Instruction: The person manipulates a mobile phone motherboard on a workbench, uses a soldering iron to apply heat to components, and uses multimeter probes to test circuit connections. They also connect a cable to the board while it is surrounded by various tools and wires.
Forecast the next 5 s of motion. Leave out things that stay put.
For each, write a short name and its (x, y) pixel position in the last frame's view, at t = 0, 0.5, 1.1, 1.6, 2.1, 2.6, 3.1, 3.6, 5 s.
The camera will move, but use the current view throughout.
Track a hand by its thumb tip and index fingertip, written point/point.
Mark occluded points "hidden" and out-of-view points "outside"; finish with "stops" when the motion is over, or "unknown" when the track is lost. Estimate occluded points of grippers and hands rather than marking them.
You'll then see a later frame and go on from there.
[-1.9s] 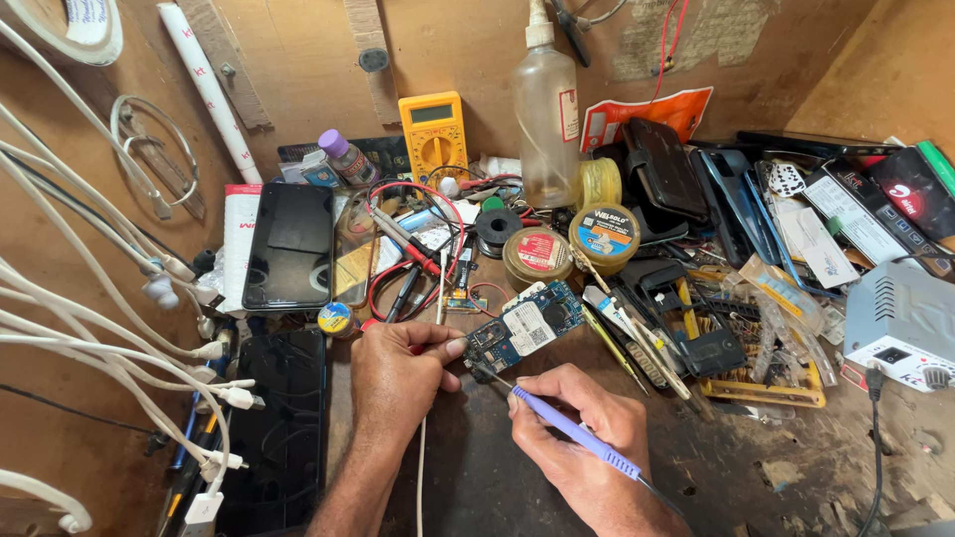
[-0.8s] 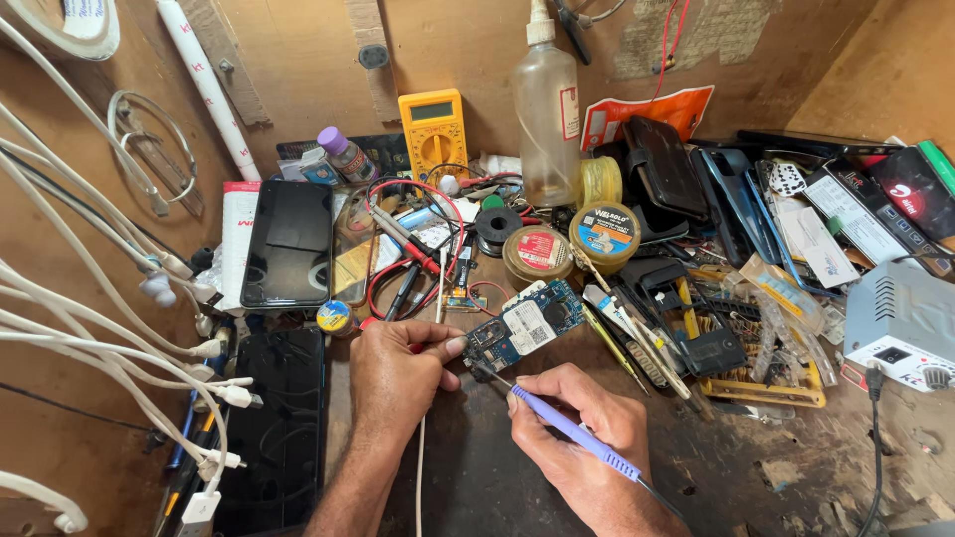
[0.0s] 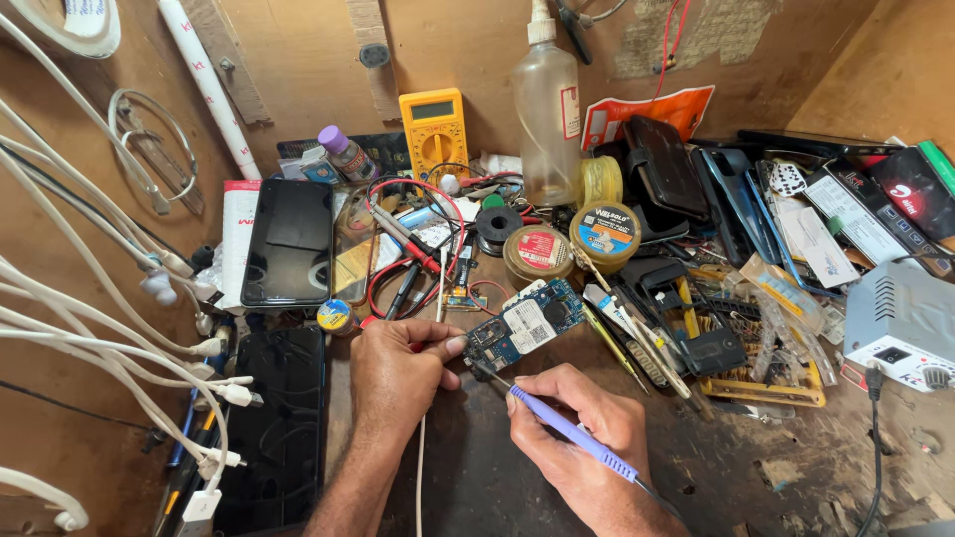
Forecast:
blue phone motherboard: (524, 325) (524, 326) (523, 328) (524, 327) (525, 328) (525, 327) (522, 328) (513, 325) (493, 283)
purple soldering iron: (569, 430) (568, 430) (597, 416) (577, 433) (573, 434) (571, 436) (589, 432) (645, 419) outside
right hand: (510, 404)/(525, 388) (510, 402)/(526, 388) (543, 384)/(551, 355) (521, 406)/(526, 385) (517, 407)/(523, 389) (515, 406)/(524, 391) (532, 400)/(542, 382) (583, 381)/(590, 362) outside/(954, 403)

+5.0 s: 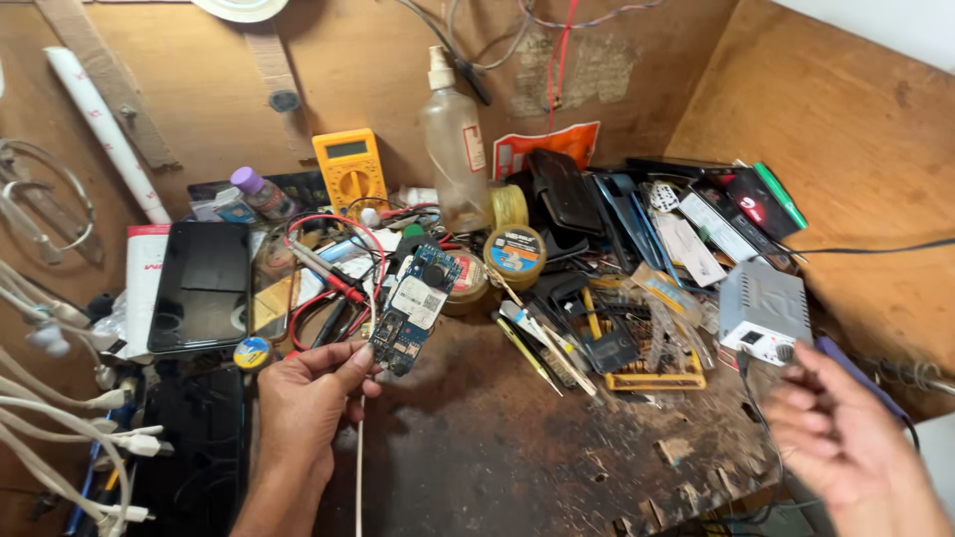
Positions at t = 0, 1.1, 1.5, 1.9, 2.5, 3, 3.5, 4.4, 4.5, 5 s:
blue phone motherboard: (413, 307) (368, 306) (396, 319) (398, 332) (387, 327) (342, 294) stops
white charging cable: (361, 436) (425, 461) (425, 462) (445, 467) (443, 462) (450, 448) (436, 447) (439, 430) (439, 430) (432, 428)
left hand: (367, 350)/(371, 347) (339, 360)/(346, 356) (364, 381)/(373, 375) (347, 376)/(394, 366) (362, 352)/(406, 332) (332, 309)/(367, 286) (340, 306)/(366, 280) stops
right hand: (801, 349)/(799, 374) (428, 306)/(430, 319) (417, 309)/(422, 323) (426, 315)/(426, 329) (455, 293)/(436, 316) (429, 329)/(426, 337) (409, 334)/(401, 349) (424, 331)/(406, 358) (428, 330)/(411, 357) (426, 328)/(401, 348)

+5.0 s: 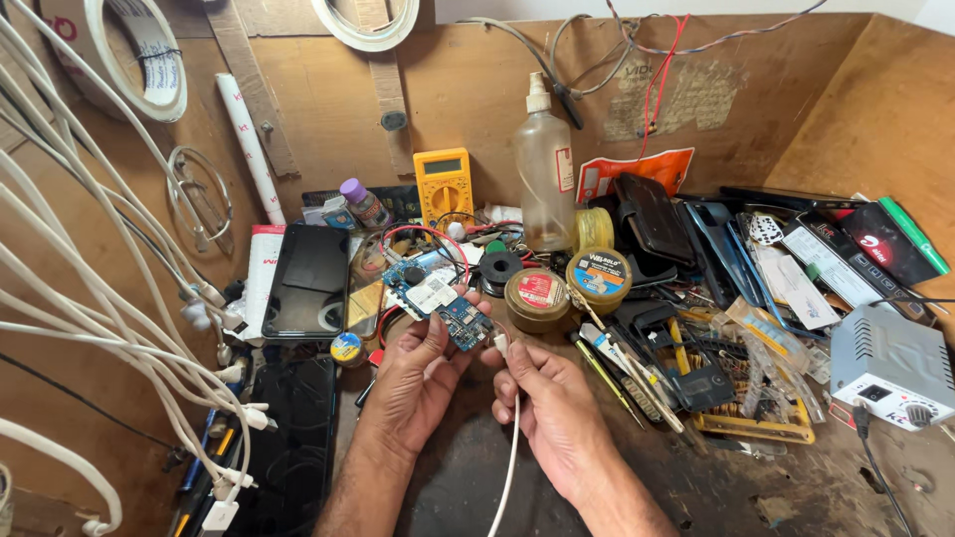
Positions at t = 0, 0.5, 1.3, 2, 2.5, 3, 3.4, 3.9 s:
white charging cable: (513, 445) (516, 447) (517, 452) (515, 462) (514, 466) (510, 471) (506, 479) (508, 482)
left hand: (438, 316)/(459, 292) (438, 317)/(462, 294) (440, 318)/(466, 296) (447, 324)/(467, 301) (450, 330)/(467, 303) (465, 321)/(469, 316) (467, 320)/(460, 323) (473, 319)/(458, 331)
right hand: (514, 343)/(489, 361) (505, 355)/(503, 348) (493, 360)/(490, 358) (497, 363)/(501, 356) (497, 361)/(499, 358) (492, 367)/(498, 362) (488, 372)/(499, 370) (488, 377)/(498, 373)

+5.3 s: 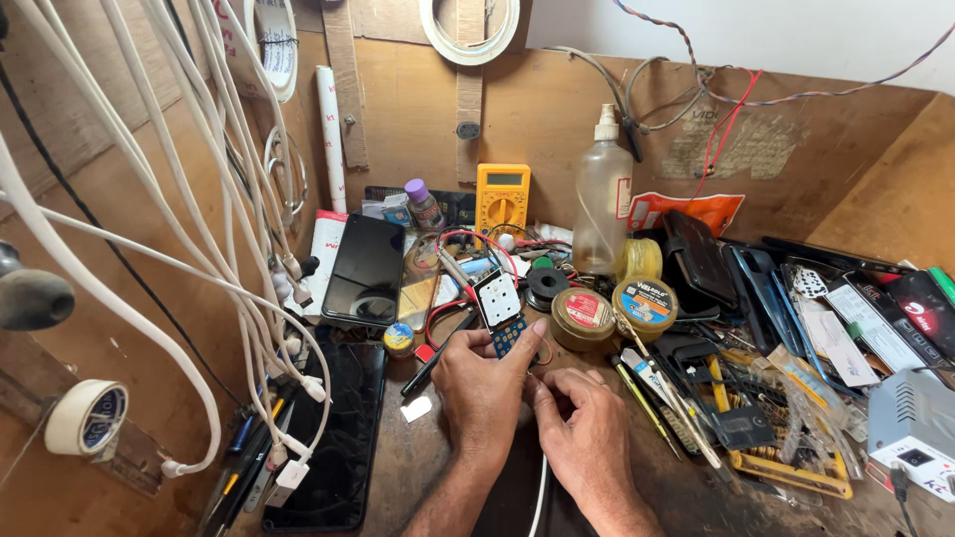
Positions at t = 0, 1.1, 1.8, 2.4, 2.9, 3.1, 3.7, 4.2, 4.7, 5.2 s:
blue phone motherboard: (503, 313) (505, 308) (533, 327) (545, 342) (548, 386) stops
white charging cable: (542, 480) (530, 474) (538, 485) (560, 496) (563, 530) (562, 530) (557, 497) (557, 462) stops
red multimeter probe: (458, 274) (458, 274) (458, 274) (458, 274) (455, 268) (454, 260) (452, 236) (546, 316) (594, 313) (584, 317)
black multimeter probe: (466, 274) (466, 274) (466, 274) (466, 274) (463, 273) (462, 266) (458, 246) (553, 323) (602, 316) (589, 318)
left hand: (542, 328)/(490, 345) (531, 327)/(505, 329) (521, 324)/(545, 337) (476, 314)/(522, 347) (466, 281)/(461, 283) (474, 269)/(457, 270) (463, 241)/(441, 239) (557, 337)/(546, 338) (505, 198)/(499, 198) (509, 206)/(496, 215)
right hand: (534, 385)/(546, 392) (525, 388)/(539, 395) (543, 386)/(546, 387) (563, 410)/(572, 410) (567, 446)/(581, 451) (555, 447)/(577, 451) (561, 439)/(579, 448) (550, 368)/(534, 377) (588, 341)/(582, 347) (583, 332)/(583, 342)

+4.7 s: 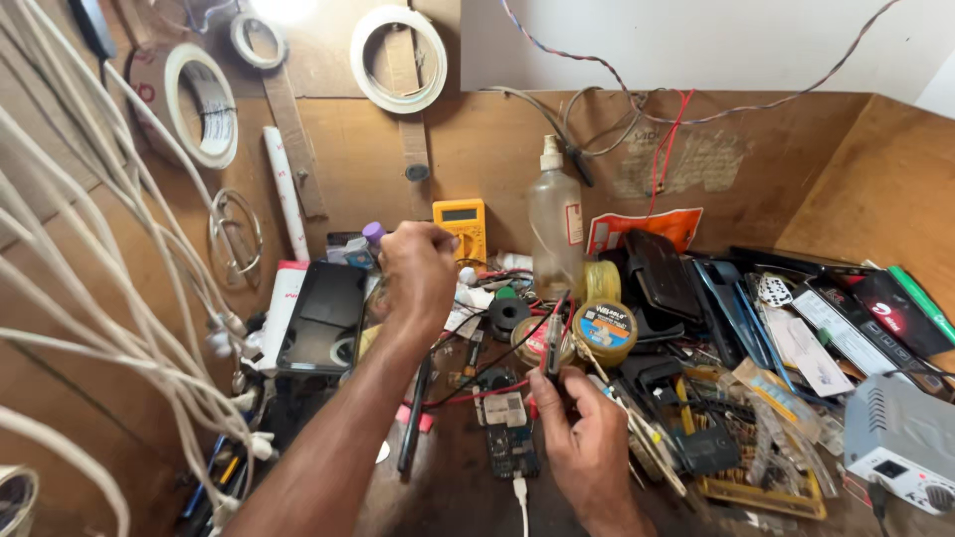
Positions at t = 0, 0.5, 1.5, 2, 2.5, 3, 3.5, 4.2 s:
red multimeter probe: (551, 346) (547, 343) (540, 353) (529, 362) (421, 396) (434, 409) (436, 405) (440, 401)
black multimeter probe: (560, 348) (554, 343) (547, 353) (538, 358) (584, 385) (559, 407) stops
left hand: (451, 238)/(445, 239) (466, 241)/(454, 251) (461, 239)/(451, 248) (529, 383)/(532, 371) (429, 388)/(432, 386) (453, 413)/(444, 397) (460, 413)/(451, 394) (463, 412)/(454, 397)
right hand: (537, 380)/(535, 385) (536, 369)/(539, 378) (530, 382)/(530, 383) (524, 396)/(524, 385) (549, 402)/(538, 388) (531, 429)/(523, 417) stops

